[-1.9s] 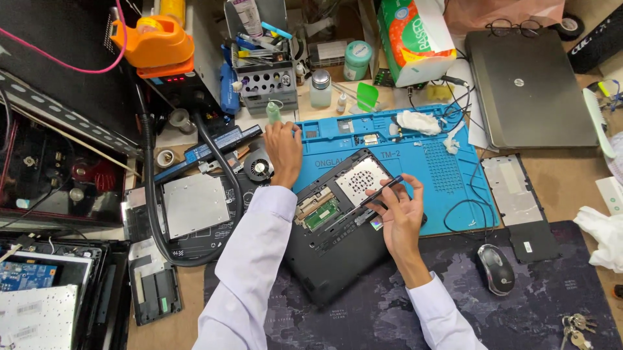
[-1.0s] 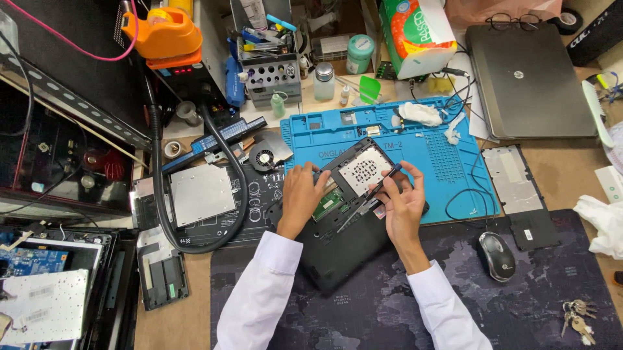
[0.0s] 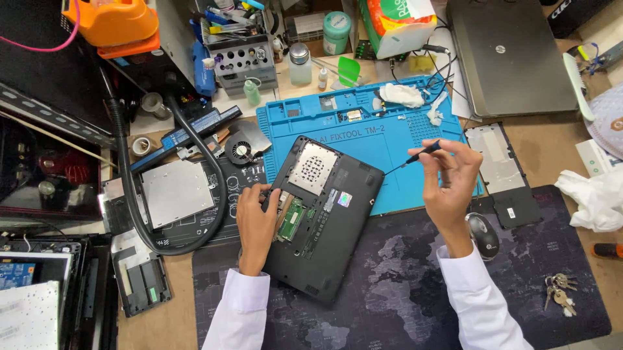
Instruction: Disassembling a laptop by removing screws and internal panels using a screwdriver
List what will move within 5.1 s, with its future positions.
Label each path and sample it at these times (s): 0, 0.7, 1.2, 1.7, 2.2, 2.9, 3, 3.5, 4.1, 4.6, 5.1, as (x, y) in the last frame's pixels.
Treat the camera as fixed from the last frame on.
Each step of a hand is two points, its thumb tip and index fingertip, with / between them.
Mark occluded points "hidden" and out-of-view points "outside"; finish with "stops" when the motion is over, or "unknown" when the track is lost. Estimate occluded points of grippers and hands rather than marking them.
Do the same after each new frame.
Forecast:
left hand: (276, 191)/(271, 189) (275, 191)/(270, 190) (276, 191)/(271, 187) (278, 180)/(274, 177) stops
right hand: (424, 155)/(443, 144) (418, 150)/(440, 139) (414, 149)/(432, 137) (421, 150)/(441, 142) (423, 142)/(443, 139) (416, 149)/(430, 142) (418, 148)/(433, 143) (421, 149)/(438, 143) (425, 148)/(438, 143) (420, 150)/(440, 140) (410, 152)/(426, 131)

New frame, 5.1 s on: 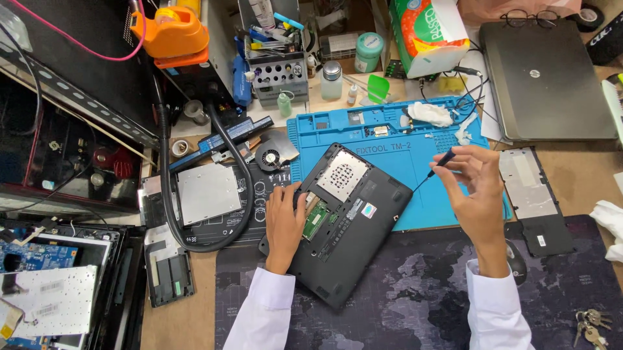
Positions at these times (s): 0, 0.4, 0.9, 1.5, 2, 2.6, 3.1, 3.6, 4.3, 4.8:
dark-handled precision screwdriver: (434, 170) (426, 166) (362, 181) (362, 180) (370, 189) stops
left hand: (302, 194)/(300, 186) (319, 208)/(315, 195) (321, 210)/(319, 208) (315, 205)/(314, 209) (312, 202)/(309, 214) (304, 180)/(302, 188) (309, 134)/(308, 133) (301, 120)/(303, 119) (306, 124)/(308, 124) (300, 133)/(309, 130)
right hand: (438, 168)/(456, 148) (447, 158)/(483, 143) (379, 170)/(403, 159) (380, 167)/(403, 158) (376, 167)/(388, 149) (375, 168)/(383, 147) (375, 169)/(382, 147) (374, 168)/(383, 145) (374, 168)/(383, 145) (377, 167)/(387, 146)

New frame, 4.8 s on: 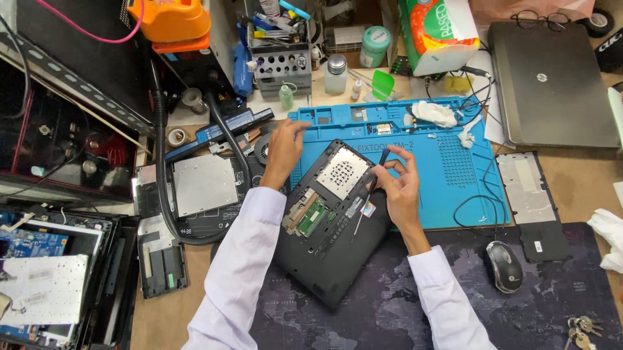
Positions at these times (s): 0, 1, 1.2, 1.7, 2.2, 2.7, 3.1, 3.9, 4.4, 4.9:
dark-handled precision screwdriver: (372, 189) (307, 174) (294, 180) (287, 169) (288, 168) (292, 170) (292, 169) (290, 166) (292, 170) (287, 175)
left hand: (302, 130)/(311, 126) (291, 195)/(298, 182) (291, 195)/(299, 181) (289, 195)/(298, 181) (290, 196)/(298, 182) (291, 195)/(299, 181) (290, 196)/(299, 180) (291, 197)/(299, 182) stops
right hand: (380, 168)/(391, 146) (319, 173)/(329, 159) (297, 181)/(299, 169) (279, 164)/(289, 156) (282, 160)/(289, 154) (289, 163)/(294, 155) (291, 162)/(292, 155) (283, 170)/(289, 157) (292, 165)/(291, 156) (283, 173)/(283, 163)

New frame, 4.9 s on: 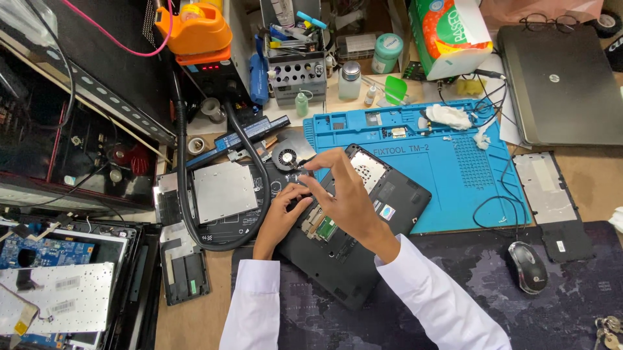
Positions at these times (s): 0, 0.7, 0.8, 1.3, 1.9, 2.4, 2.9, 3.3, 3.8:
dark-handled precision screwdriver: (312, 177) (311, 177) (313, 174) (315, 174) (349, 163) (399, 188) stops
left hand: (311, 199)/(317, 190) (312, 199)/(317, 189) (311, 198)/(316, 190) (311, 198)/(317, 186) (308, 197)/(312, 196) (312, 199)/(312, 200) (314, 187)/(309, 198) (325, 144)/(321, 159) (324, 123)/(322, 124)
right hand: (308, 175)/(309, 166) (312, 177)/(305, 161) (307, 181)/(306, 160) (318, 176)/(313, 156) (358, 160)/(380, 138) (406, 160)/(416, 142) (401, 165)/(409, 145) stops

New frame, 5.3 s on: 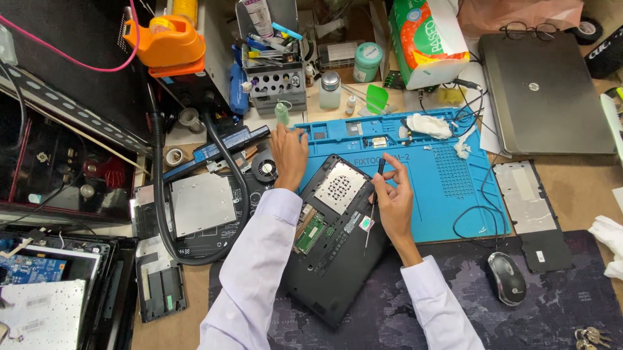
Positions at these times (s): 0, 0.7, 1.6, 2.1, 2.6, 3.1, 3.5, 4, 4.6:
black laptop with open underside: (331, 240) (333, 240) (339, 246) (331, 250) (324, 242) (324, 210) (307, 182) (299, 188) (323, 219)
dark-handled precision screwdriver: (375, 200) (375, 198) (417, 234) (417, 239) (398, 295) (408, 247) (402, 191) stops
left hand: (304, 135)/(302, 134) (309, 198)/(303, 185) (302, 218)/(311, 201) (296, 221)/(303, 206) (292, 207)/(297, 191) (269, 180)/(270, 170) (244, 174)/(246, 169) (234, 184)/(235, 185) (263, 252)/(264, 249)
right hand: (379, 176)/(385, 155) (386, 177)/(396, 156) (430, 216)/(452, 192) (439, 216)/(449, 186) (378, 265)/(385, 273) (382, 218)/(389, 218) (367, 171)/(374, 168) (361, 178)/(368, 172) (360, 187)/(360, 183)

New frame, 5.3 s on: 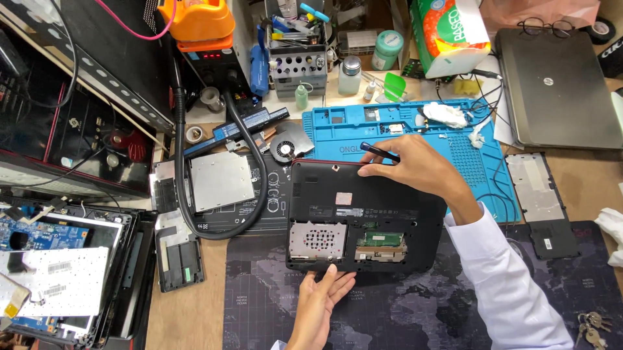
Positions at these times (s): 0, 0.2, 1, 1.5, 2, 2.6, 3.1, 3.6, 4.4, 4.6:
dark-handled precision screwdriver: (399, 159) (395, 158) (358, 173) (448, 133) (450, 149) (446, 146) (440, 145) stops
left hand: (331, 265)/(308, 272) (330, 264)/(314, 267) (327, 267)/(331, 278) (341, 262)/(354, 281) (332, 176)/(334, 174) (311, 170)/(313, 170) stops
right hand: (359, 172)/(361, 167) (356, 171)/(361, 165) (331, 176)/(343, 175) (435, 134)/(434, 115) (458, 144)/(480, 133) (448, 140)/(475, 129) (435, 136)/(465, 127) (449, 135)/(470, 132) (449, 133)/(467, 126) (455, 132)/(468, 128)

